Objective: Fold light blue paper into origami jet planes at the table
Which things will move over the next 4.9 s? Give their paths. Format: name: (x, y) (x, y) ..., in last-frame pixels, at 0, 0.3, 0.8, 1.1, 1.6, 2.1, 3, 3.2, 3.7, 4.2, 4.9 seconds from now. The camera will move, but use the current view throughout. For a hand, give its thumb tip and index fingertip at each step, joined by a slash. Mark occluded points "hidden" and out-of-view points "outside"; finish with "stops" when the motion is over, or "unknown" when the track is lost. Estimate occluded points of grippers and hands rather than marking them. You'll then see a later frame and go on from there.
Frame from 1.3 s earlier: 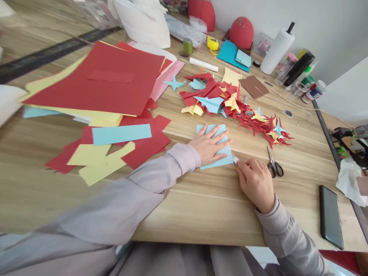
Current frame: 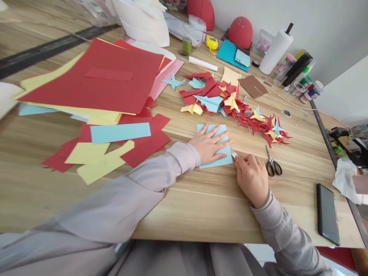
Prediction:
yellow utility knife: (246, 172) (245, 170) (245, 168) (244, 168) (244, 167) (244, 166) (244, 161) (244, 160) (244, 157) (244, 156) (246, 150)
left hand: (226, 156)/(232, 141) (226, 155)/(232, 139) (226, 155)/(231, 139) (226, 155)/(230, 138) (226, 149)/(230, 137) (225, 147)/(228, 133) (224, 146)/(228, 133) (225, 146)/(228, 133) (225, 146)/(227, 132) (225, 146)/(227, 132) (225, 151)/(225, 135)
right hand: (239, 162)/(236, 158) (238, 161)/(235, 156) (238, 159)/(235, 153) (236, 158)/(235, 152) (236, 155)/(235, 152) (236, 156)/(234, 151) (237, 151)/(234, 149) (236, 151)/(234, 148) (236, 148)/(234, 147) (235, 148)/(234, 148) (241, 144)/(239, 144)

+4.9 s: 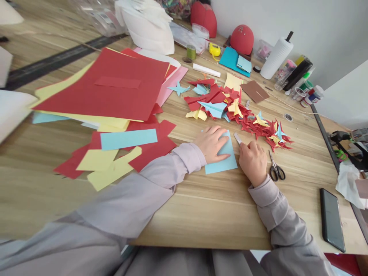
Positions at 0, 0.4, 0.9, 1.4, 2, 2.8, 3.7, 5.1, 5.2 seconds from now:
yellow utility knife: (249, 155) (252, 159) (252, 165) (252, 175) (253, 172) (254, 171) (247, 157) (245, 153) (245, 153)
left hand: (229, 156)/(228, 140) (228, 173)/(229, 155) (224, 155)/(225, 154) (225, 165)/(223, 156) (222, 158)/(221, 158) (226, 147)/(230, 138) stops
right hand: (244, 149)/(243, 149) (246, 151)/(245, 149) (247, 166)/(243, 157) (246, 176)/(241, 170) (249, 175)/(243, 168) (246, 168)/(242, 161) (239, 149)/(237, 146) (238, 146)/(236, 143) (238, 147)/(236, 143)

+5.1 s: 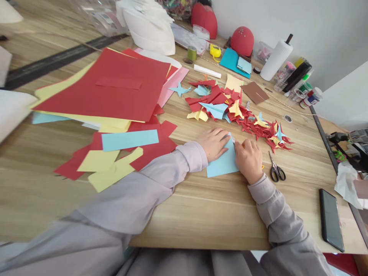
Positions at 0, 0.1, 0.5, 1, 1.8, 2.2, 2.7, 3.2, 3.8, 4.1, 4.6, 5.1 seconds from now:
light blue paper sheet: (221, 156) (221, 156) (221, 155) (222, 155) (222, 157) (222, 159) (222, 158) (222, 158) (224, 156) (224, 156) (226, 156) (226, 138)
light blue paper square: hidden hidden hidden hidden hidden hidden hidden (221, 149) (172, 129) (176, 122) stops
yellow utility knife: (246, 153) (246, 153) (248, 155) (257, 156) (297, 177) stops
left hand: (228, 149)/(230, 138) (228, 149)/(230, 138) (228, 150)/(231, 138) (228, 146)/(228, 134) (227, 148)/(224, 133) (227, 148)/(219, 136) (227, 147)/(222, 137) (223, 148)/(221, 137) (170, 125)/(182, 112) (187, 148)/(205, 126) (226, 157)/(223, 134) (228, 135)/(223, 127)
right hand: (238, 147)/(236, 143) (238, 147)/(236, 144) (242, 148)/(241, 147) (253, 152)/(251, 144) (293, 167)/(293, 163) (293, 165)/(294, 162) (230, 147)/(229, 142) (236, 145)/(233, 139) (235, 151)/(231, 139) (241, 146)/(237, 137) (241, 146)/(240, 136) (238, 143)/(237, 141)

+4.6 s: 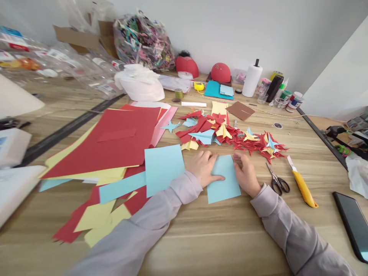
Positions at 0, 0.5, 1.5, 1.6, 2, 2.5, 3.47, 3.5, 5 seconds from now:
light blue paper sheet: (223, 179) (218, 161) (224, 168) (223, 167) (216, 155) (220, 158) (226, 170) (226, 170) (228, 176)
left hand: (224, 179)/(217, 156) (218, 158)/(213, 150) (212, 163)/(220, 149) (210, 161)/(217, 153) (205, 154)/(208, 146) (209, 156)/(210, 149) (216, 174)/(215, 179) (216, 173)/(215, 179) (238, 206)/(231, 180)
right hand: (236, 164)/(233, 155) (231, 162)/(230, 160) (241, 157)/(240, 155) (242, 157)/(240, 156) (231, 171)/(233, 154) (237, 168)/(230, 168) (238, 173)/(240, 173) (238, 172)/(241, 174) (244, 173)/(246, 167)

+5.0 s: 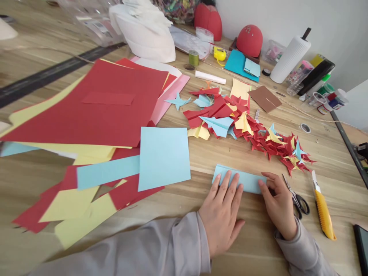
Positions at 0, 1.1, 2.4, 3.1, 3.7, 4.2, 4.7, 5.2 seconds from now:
right hand: (260, 182)/(261, 174) (260, 184)/(265, 174) (260, 184)/(260, 181) (261, 186)/(260, 181) (260, 185)/(259, 180) stops

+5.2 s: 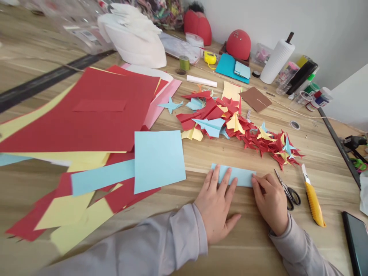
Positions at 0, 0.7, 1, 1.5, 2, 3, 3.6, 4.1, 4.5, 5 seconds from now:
left hand: (242, 215)/(237, 179) (243, 215)/(237, 179) (243, 215)/(238, 179) (242, 212)/(240, 179) (242, 211)/(238, 182) (242, 217)/(241, 180) (224, 204)/(231, 180) (207, 194)/(215, 179) (230, 183)/(227, 181) (232, 179)/(226, 181)
right hand: (253, 181)/(251, 178) (252, 181)/(251, 176) (252, 181)/(251, 177) (250, 179)/(251, 180) (239, 188)/(239, 186) (240, 190)/(239, 192) (242, 189)/(241, 193) (255, 191)/(252, 195) (247, 191)/(249, 191) (236, 180)/(234, 183)

